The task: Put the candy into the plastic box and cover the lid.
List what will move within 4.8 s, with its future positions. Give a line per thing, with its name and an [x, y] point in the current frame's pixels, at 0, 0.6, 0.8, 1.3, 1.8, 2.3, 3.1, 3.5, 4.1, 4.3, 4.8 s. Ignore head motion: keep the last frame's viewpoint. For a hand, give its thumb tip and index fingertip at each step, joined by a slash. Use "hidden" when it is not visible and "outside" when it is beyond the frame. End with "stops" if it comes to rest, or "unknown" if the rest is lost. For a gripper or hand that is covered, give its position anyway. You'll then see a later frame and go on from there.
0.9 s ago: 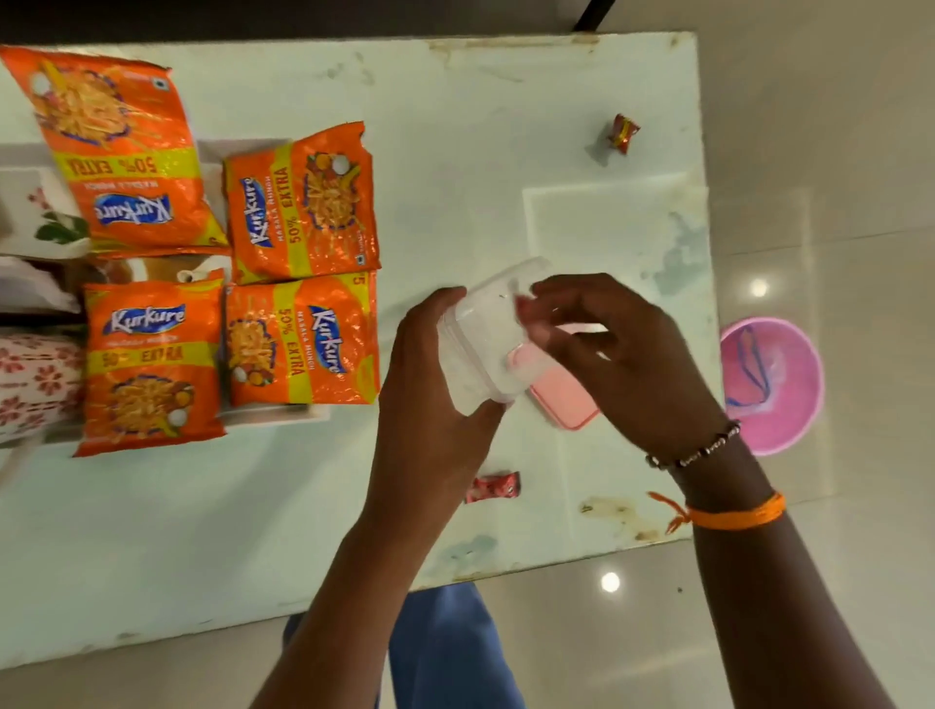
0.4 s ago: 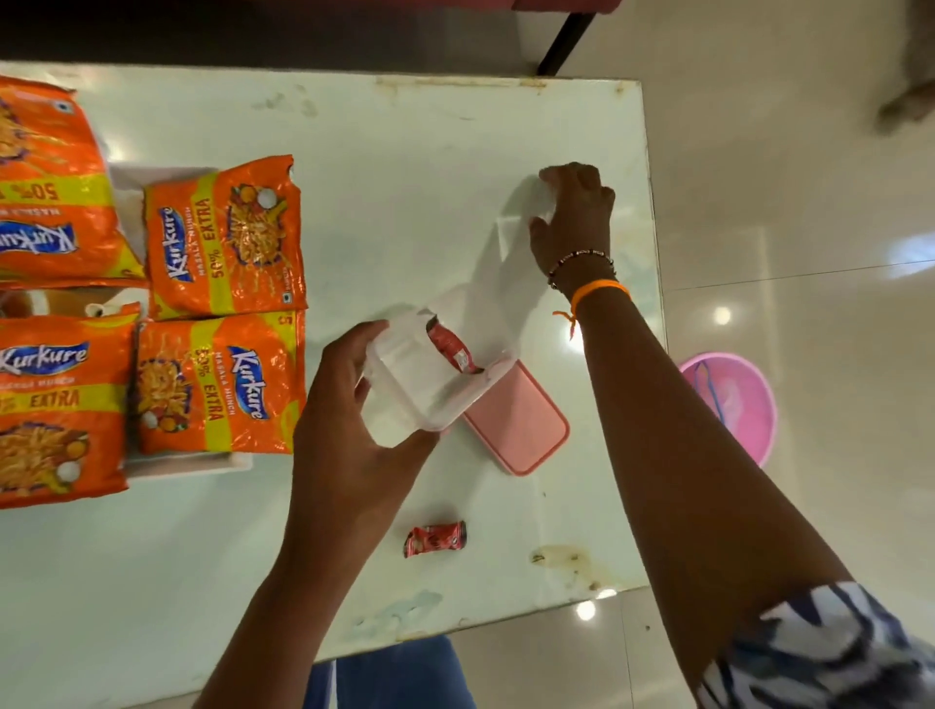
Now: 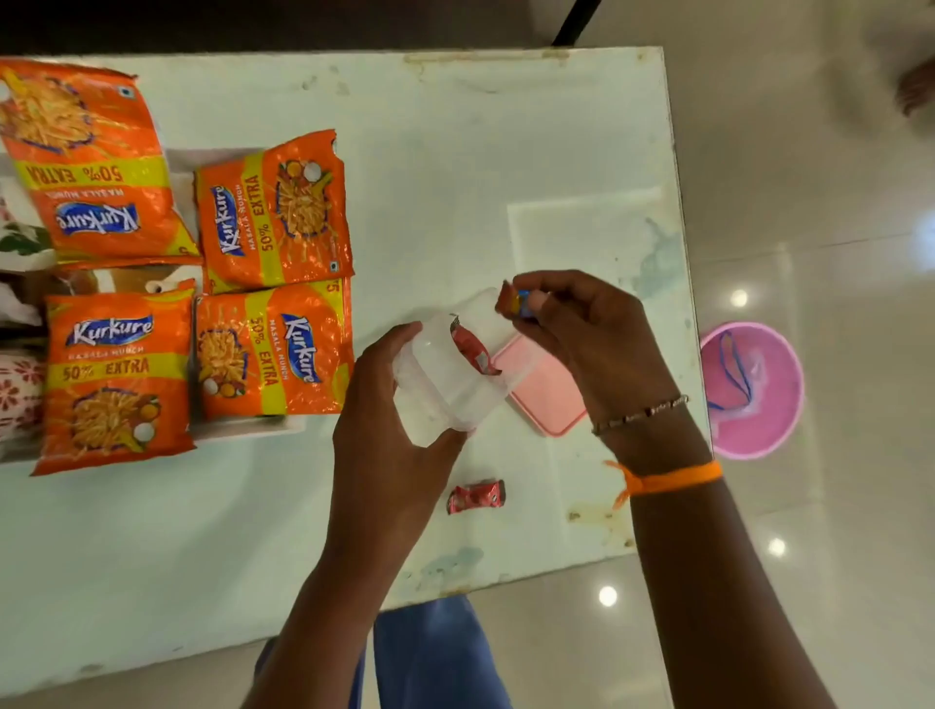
clear plastic box: [465, 360] [347, 524] [315, 550] [338, 530] [324, 525] [247, 587] [244, 536] [276, 495] [299, 455] [288, 462] outside
pink plastic lid: [545, 386] [545, 386] [545, 386] [545, 386] [521, 388] [427, 497] [261, 498] [282, 463] [303, 440] [291, 454] outside
red wrapped candy: [472, 348] [358, 513] [334, 536] [350, 519] [340, 517] [293, 580] hidden hidden hidden hidden hidden
gold wrapped candy: [514, 301] [310, 561] [277, 589] [294, 568] [285, 563] [194, 656] hidden hidden hidden hidden hidden
red wrapped candy: [476, 497] [462, 513] [465, 515] [306, 563] [295, 557] [220, 628] hidden hidden hidden hidden hidden
left hand: [489, 413]/[421, 325] [355, 587]/[293, 483] [330, 611]/[267, 507] [346, 586]/[288, 482] [325, 591]/[275, 484] [239, 666]/[197, 529] [202, 592]/[185, 458] [227, 525]/[226, 418] [261, 475]/[240, 404] [248, 497]/[228, 419] outside
right hand: [529, 299]/[513, 284] [481, 519]/[459, 491] [457, 495]/[465, 485] [447, 465]/[456, 451] [492, 417]/[547, 347] [449, 549]/[469, 498] [308, 574]/[283, 489] [339, 539]/[289, 507] [364, 456]/[338, 459] [343, 474]/[324, 455] outside

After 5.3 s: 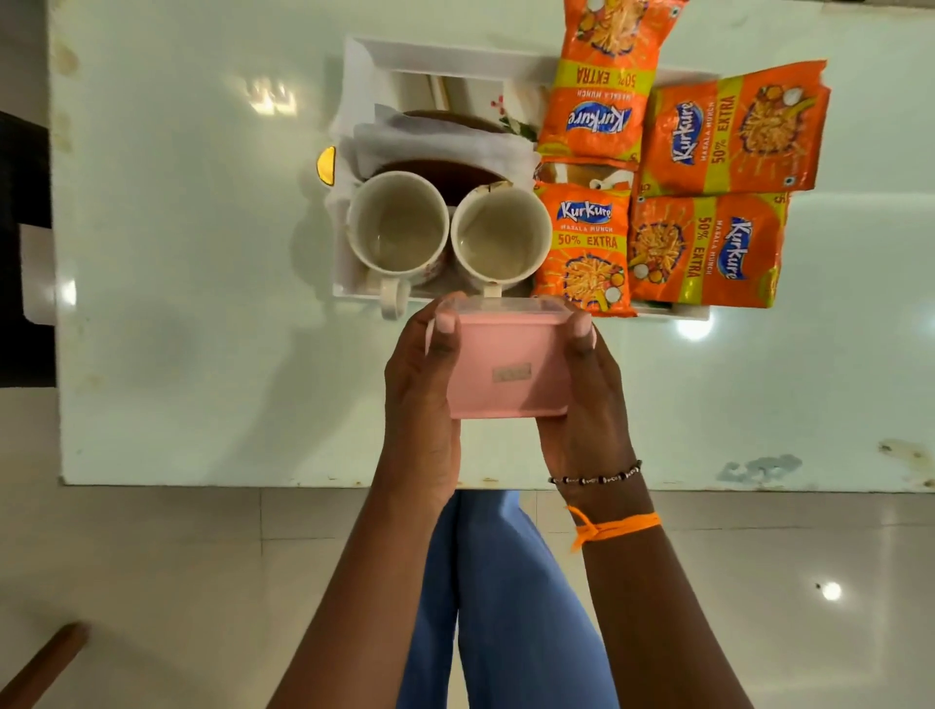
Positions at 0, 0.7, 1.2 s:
clear plastic box: [510, 333] [480, 49] [460, 98]
pink plastic lid: [508, 367] [478, 23] [458, 75]
left hand: [462, 309]/[481, 293] [401, 25]/outside [400, 86]/[401, 49]
right hand: [579, 313]/[526, 300] [543, 54]/[539, 38] [512, 105]/[504, 98]

